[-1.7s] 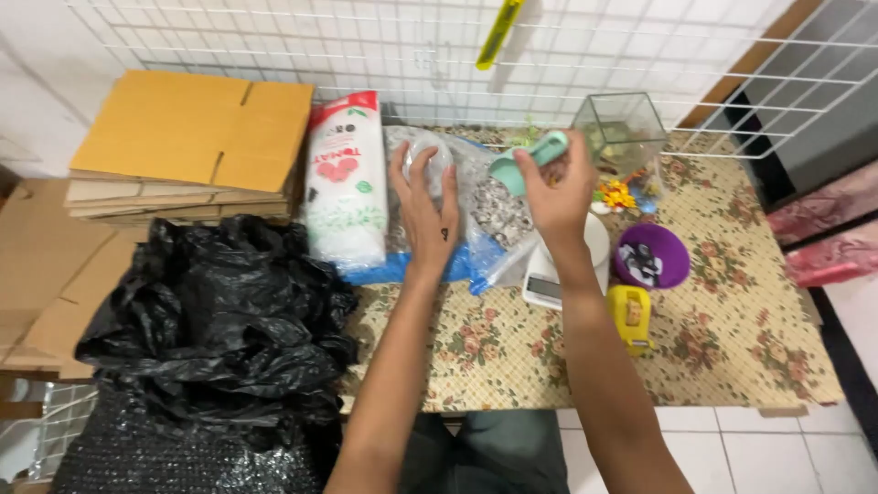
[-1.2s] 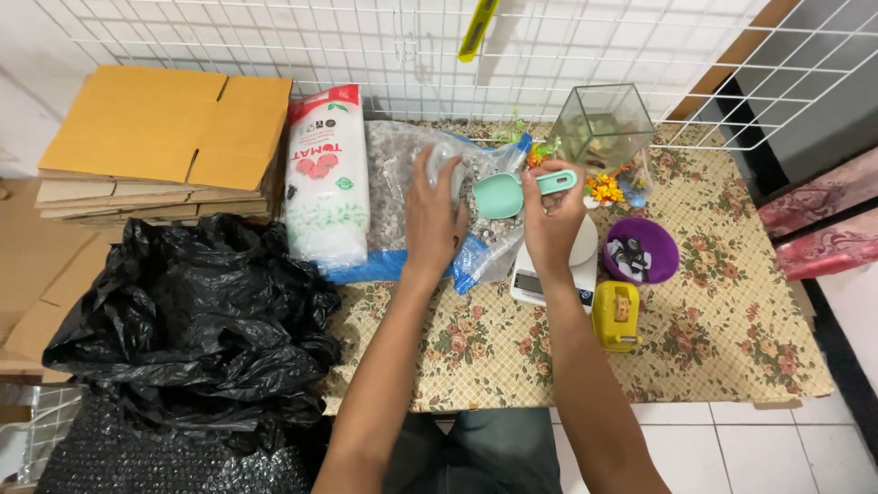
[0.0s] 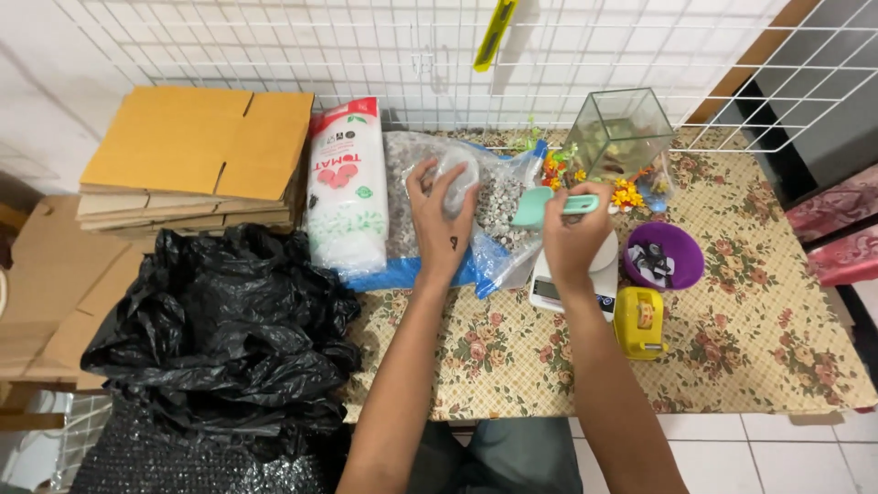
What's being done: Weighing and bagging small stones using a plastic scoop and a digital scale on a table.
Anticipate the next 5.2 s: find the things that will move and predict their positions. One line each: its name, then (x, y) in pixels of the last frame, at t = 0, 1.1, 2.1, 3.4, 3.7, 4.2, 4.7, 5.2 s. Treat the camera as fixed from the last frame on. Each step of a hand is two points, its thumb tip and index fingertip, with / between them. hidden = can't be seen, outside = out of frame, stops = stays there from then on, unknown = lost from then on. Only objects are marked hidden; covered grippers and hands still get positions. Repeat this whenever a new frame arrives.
mint green plastic scoop: (546, 207) (538, 205) (588, 199) (542, 185) (534, 192) (531, 195) (566, 187) (553, 178)
small clear plastic bag: (451, 177) (462, 187) (479, 191) (458, 189) (449, 182) (451, 183) (465, 190) (472, 189)
left hand: (478, 185)/(463, 166) (501, 204)/(450, 156) (514, 212)/(467, 155) (488, 189)/(458, 167) (488, 185)/(434, 150) (492, 184)/(433, 145) (506, 201)/(448, 149) (512, 212)/(463, 152)
right hand: (556, 192)/(566, 191) (567, 185)/(561, 191) (648, 180)/(623, 190) (586, 166)/(570, 175) (550, 161)/(549, 177) (567, 172)/(553, 187) (625, 168)/(598, 178) (613, 164)/(588, 172)

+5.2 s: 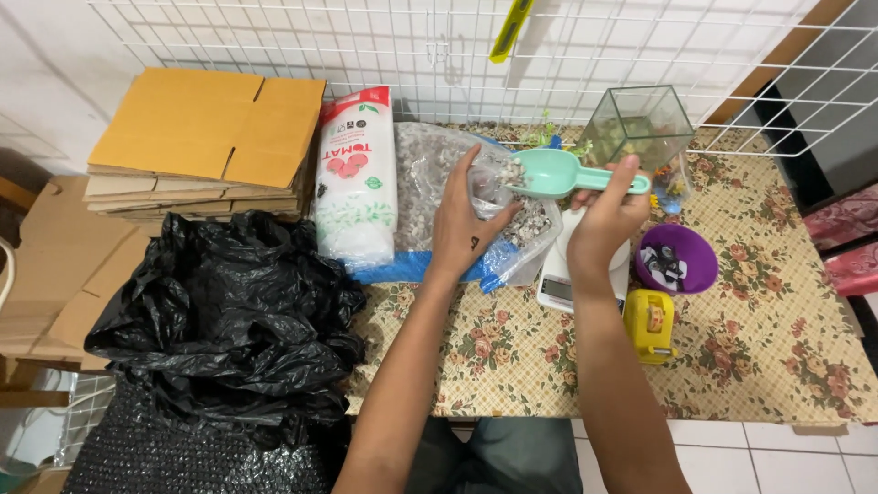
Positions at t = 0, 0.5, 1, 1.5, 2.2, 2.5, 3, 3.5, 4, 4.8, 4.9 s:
mint green plastic scoop: (569, 176) (555, 181) (518, 192) (558, 182) (556, 176) (560, 190) (527, 212) (514, 218) (493, 227) (492, 218) (490, 211)
small clear plastic bag: (486, 184) (484, 184) (476, 186) (454, 188) (451, 186) (452, 195) (450, 197) (440, 193) stops
left hand: (526, 209)/(478, 145) (519, 199)/(469, 141) (506, 201)/(467, 148) (466, 177)/(455, 149) (478, 203)/(472, 203) (495, 236)/(471, 224) (471, 222)/(460, 230) (467, 217)/(452, 221) (454, 204)/(445, 215) (463, 197)/(458, 207) (468, 199)/(459, 205)
right hand: (634, 163)/(607, 170) (612, 168)/(596, 173) (526, 213)/(536, 195) (587, 167)/(588, 167) (583, 164)/(588, 161) (607, 157)/(608, 176) (554, 175)/(566, 176) (530, 199)/(547, 194) (500, 227)/(494, 213) (489, 223)/(487, 217) (480, 216)/(478, 208)

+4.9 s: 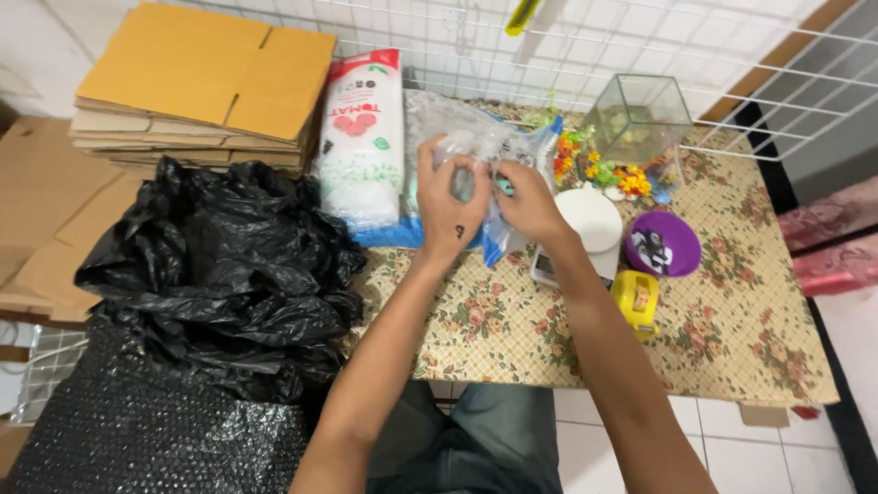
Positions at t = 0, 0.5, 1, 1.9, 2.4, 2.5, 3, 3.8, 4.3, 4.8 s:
mint green plastic scoop: (497, 184) (513, 177) (469, 139) (576, 148) (601, 161) (599, 166) (582, 159) (557, 167) (572, 170) (572, 170)
small clear plastic bag: (454, 152) (444, 150) (438, 151) (490, 126) (451, 134) (449, 132) (458, 125) (477, 168) (466, 162) (457, 161)
left hand: (483, 164)/(474, 170) (468, 160)/(462, 169) (463, 156)/(454, 167) (508, 138)/(510, 119) (465, 168)/(464, 130) (464, 165)/(461, 128) (531, 187)/(468, 112) (477, 159)/(490, 139) (440, 168)/(450, 167) (447, 177)/(449, 151)
right hand: (486, 188)/(485, 180) (517, 182)/(528, 174) (485, 165)/(485, 151) (572, 156)/(576, 154) (610, 151)/(608, 154) (603, 153)/(605, 162) (595, 144)/(591, 162) (541, 155)/(541, 139) (486, 153)/(487, 120) (465, 166)/(449, 143)

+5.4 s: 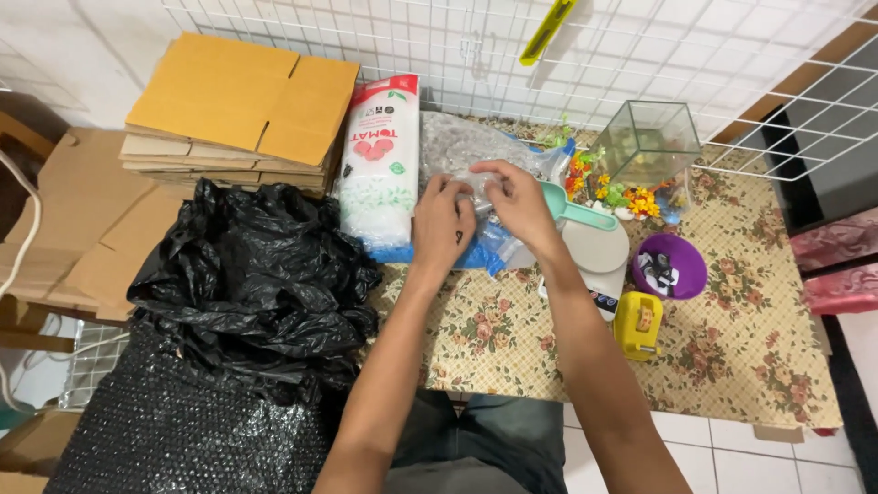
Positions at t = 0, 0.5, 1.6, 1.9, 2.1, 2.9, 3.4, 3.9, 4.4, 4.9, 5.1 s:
mint green plastic scoop: (565, 207) (565, 207) (572, 203) (580, 182) (547, 171) (579, 209) (595, 201) (585, 184) (561, 179) (539, 202) (557, 198)
small clear plastic bag: (479, 192) (476, 182) (480, 177) (486, 178) (484, 178) (465, 173) (479, 172) (488, 165) (485, 153) (470, 178) (484, 177)
left hand: (461, 199)/(469, 196) (473, 199)/(467, 185) (493, 196)/(475, 151) (499, 205)/(480, 158) (500, 202)/(479, 148) (484, 177)/(463, 153) (483, 177)/(491, 169) (501, 172)/(502, 160) (493, 151)/(498, 133) (483, 195)/(471, 192) (493, 199)/(489, 203)
right hand: (488, 188)/(469, 168) (499, 179)/(498, 144) (574, 218)/(578, 201) (588, 194)/(593, 179) (548, 177)/(560, 162) (578, 204)/(592, 199) (590, 202)/(608, 190) (586, 186)/(589, 188) (566, 184)/(563, 180) (547, 203)/(553, 204) (569, 195)/(574, 198)

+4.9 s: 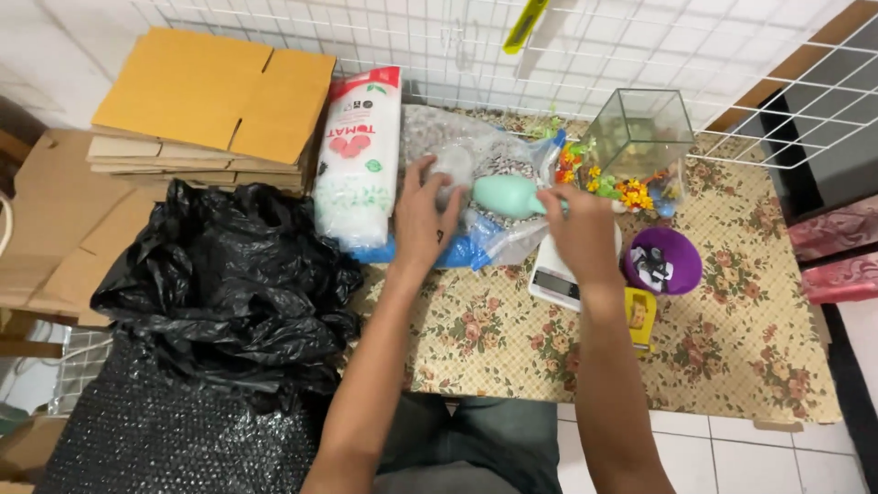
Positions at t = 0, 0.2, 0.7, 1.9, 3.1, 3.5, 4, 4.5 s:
mint green plastic scoop: (519, 198) (539, 191) (532, 210) (493, 179) (553, 197) (574, 179) (511, 178) (561, 204)
small clear plastic bag: (450, 172) (463, 171) (478, 175) (452, 178) (473, 172) (475, 178) (466, 177) (459, 170)
left hand: (464, 190)/(452, 186) (472, 194)/(470, 198) (466, 187)/(481, 181) (459, 203)/(449, 159) (458, 179)/(473, 155) (449, 183)/(472, 154) (446, 181)/(464, 148) (442, 181)/(448, 141)
right hand: (532, 197)/(539, 197) (555, 188)/(561, 191) (540, 226)/(546, 209) (509, 184)/(506, 168) (591, 199)/(586, 196) (624, 182)/(616, 178) (526, 200)/(521, 184) (581, 187)/(578, 195)

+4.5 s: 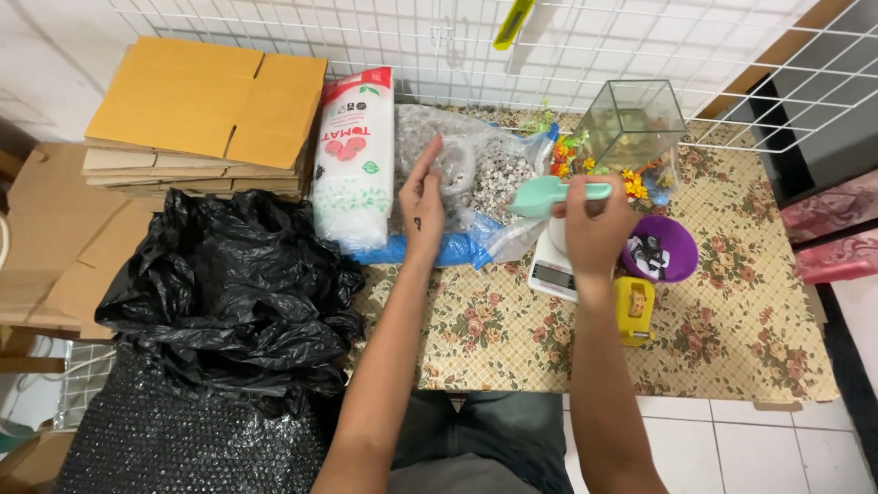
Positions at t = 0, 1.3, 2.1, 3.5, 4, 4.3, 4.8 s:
mint green plastic scoop: (557, 195) (503, 173) (548, 187) (516, 172) (505, 170) (552, 181) (540, 193)
left hand: (439, 177)/(443, 138) (443, 180)/(446, 144) (443, 179)/(445, 143) (454, 199)/(461, 169) (459, 197)/(470, 176) (461, 194)/(467, 181) (430, 170)/(425, 177)
right hand: (576, 177)/(573, 185) (523, 187)/(520, 173) (581, 180)/(577, 180) (547, 172)/(546, 167) (523, 185)/(520, 176) (590, 183)/(587, 180) (574, 182)/(568, 187)

